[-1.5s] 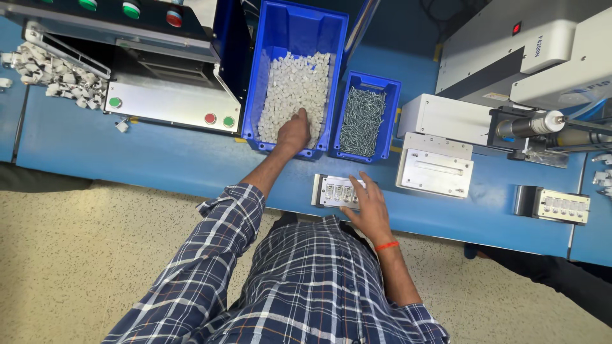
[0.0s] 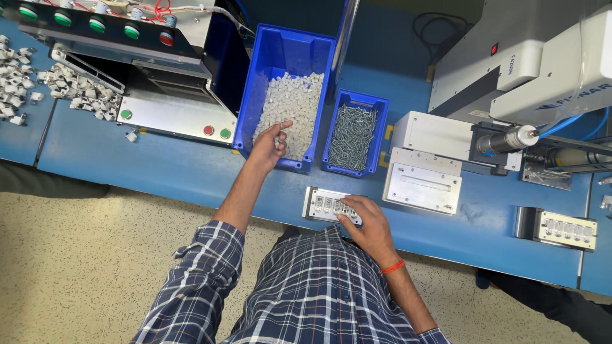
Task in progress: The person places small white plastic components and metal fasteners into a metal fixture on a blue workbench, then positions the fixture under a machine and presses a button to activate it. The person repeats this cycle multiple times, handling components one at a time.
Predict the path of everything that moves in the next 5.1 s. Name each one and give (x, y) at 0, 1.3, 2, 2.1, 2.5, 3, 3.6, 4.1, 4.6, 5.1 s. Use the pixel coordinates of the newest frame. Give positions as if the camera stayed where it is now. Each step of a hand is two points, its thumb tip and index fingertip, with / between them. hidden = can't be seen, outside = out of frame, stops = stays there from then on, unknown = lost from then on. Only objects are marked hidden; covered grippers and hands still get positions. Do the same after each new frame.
handful of small white plastic components: (280, 141) (318, 216) (317, 218) (316, 218) (321, 218) (327, 218) (316, 216) (312, 214) stops
left hand: (278, 123)/(291, 123) (319, 211)/(326, 204) (316, 213)/(326, 204) (317, 213)/(327, 204) (321, 212)/(332, 202) (329, 210)/(341, 201) (317, 204)/(325, 204) (311, 203)/(322, 201) stops
right hand: (339, 217)/(343, 201) (360, 210)/(361, 205) (359, 208)/(359, 205) (359, 208)/(359, 206) (350, 213)/(352, 208) (333, 216)/(334, 209) (354, 210)/(354, 203) (349, 207)/(351, 203) stops

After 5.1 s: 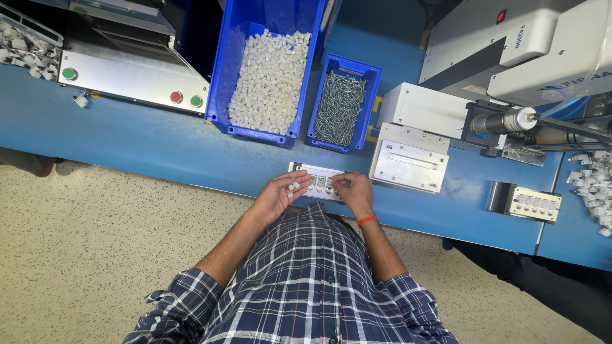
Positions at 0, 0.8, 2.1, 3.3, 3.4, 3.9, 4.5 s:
left hand: (293, 178)/(306, 173) (303, 179)/(315, 171) (289, 172)/(299, 179) (306, 181)/(312, 175) (306, 181)/(312, 175) (294, 182)/(304, 176) (291, 180)/(297, 175)
right hand: (333, 184)/(334, 178) (323, 188)/(326, 177) (326, 181)/(328, 177) (310, 187)/(310, 175) (311, 187)/(310, 177) (321, 180)/(321, 174) (319, 176)/(321, 171)

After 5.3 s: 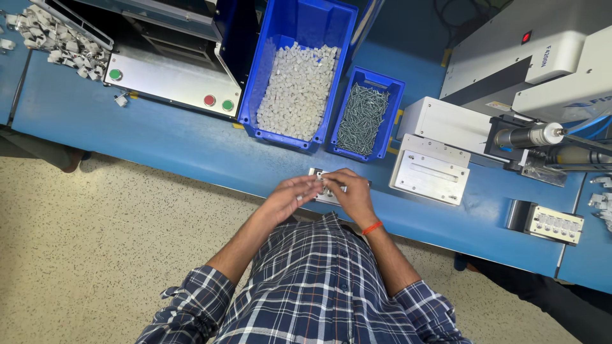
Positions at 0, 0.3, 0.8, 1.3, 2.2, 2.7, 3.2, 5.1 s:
handful of small white plastic components: (300, 197) (279, 130) hidden hidden hidden hidden hidden hidden
bunch of grey-white plastic and metal assemblies: hidden hidden hidden (333, 190) (336, 188) (357, 200) (336, 191) hidden
left hand: (308, 184)/(315, 179) (283, 110)/(282, 102) (277, 153)/(274, 144) (294, 182)/(295, 171) (318, 173)/(319, 174) (338, 193)/(338, 181) (316, 180)/(328, 179) outside/(11, 65)
right hand: (325, 183)/(324, 175) (338, 178)/(338, 172) (326, 184)/(327, 181) (324, 183)/(327, 180) (347, 195)/(352, 183) (375, 202)/(369, 196) (358, 197)/(361, 185) unknown

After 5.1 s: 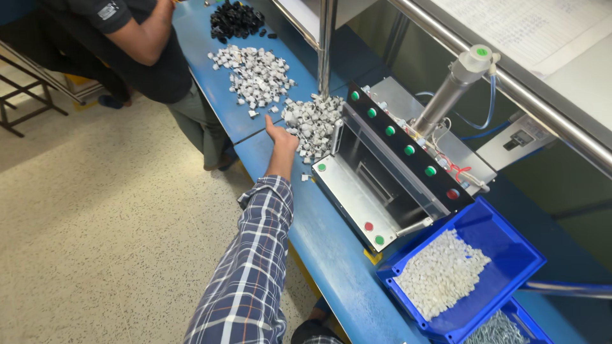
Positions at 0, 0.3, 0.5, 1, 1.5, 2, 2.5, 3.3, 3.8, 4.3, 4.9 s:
left hand: (268, 114)/(285, 118) (335, 210)/(324, 203) (379, 324)/(384, 300) outside outside/(417, 311) (365, 332)/(402, 287) (371, 337)/(408, 292) (358, 326)/(394, 288) (364, 332)/(401, 291) (363, 328)/(400, 290) (361, 322)/(402, 284)

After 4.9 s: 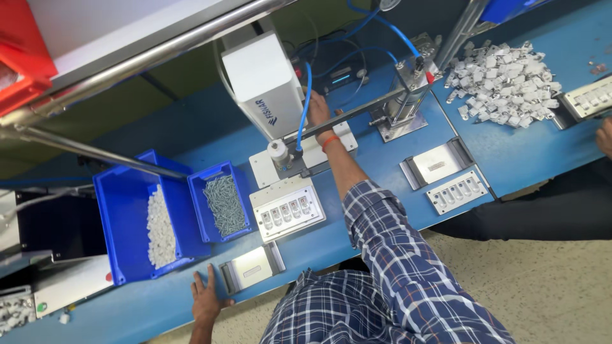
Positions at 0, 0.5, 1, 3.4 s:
left hand: (236, 306)/(210, 263) (235, 303)/(209, 259) (234, 304)/(207, 258) (208, 293)/(204, 258)
right hand: (311, 99)/(306, 89) (348, 161)/(348, 151) (357, 221)/(362, 202) unknown

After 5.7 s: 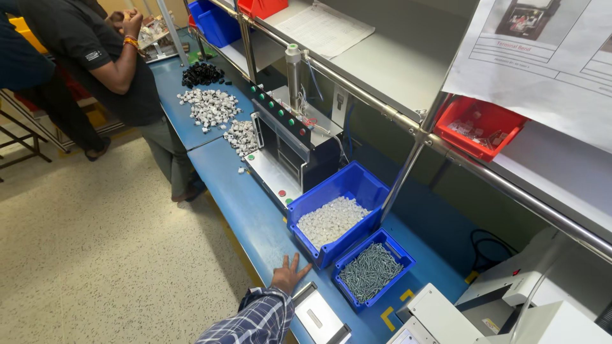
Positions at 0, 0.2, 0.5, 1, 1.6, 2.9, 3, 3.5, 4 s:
left hand: (283, 287)/(310, 262) (281, 286)/(310, 261) (277, 277)/(310, 258) (304, 305)/(308, 274) (376, 279)/(391, 266) (373, 253)/(376, 256) (373, 252)/(377, 256) (374, 258)/(379, 260) (376, 260)/(377, 264)

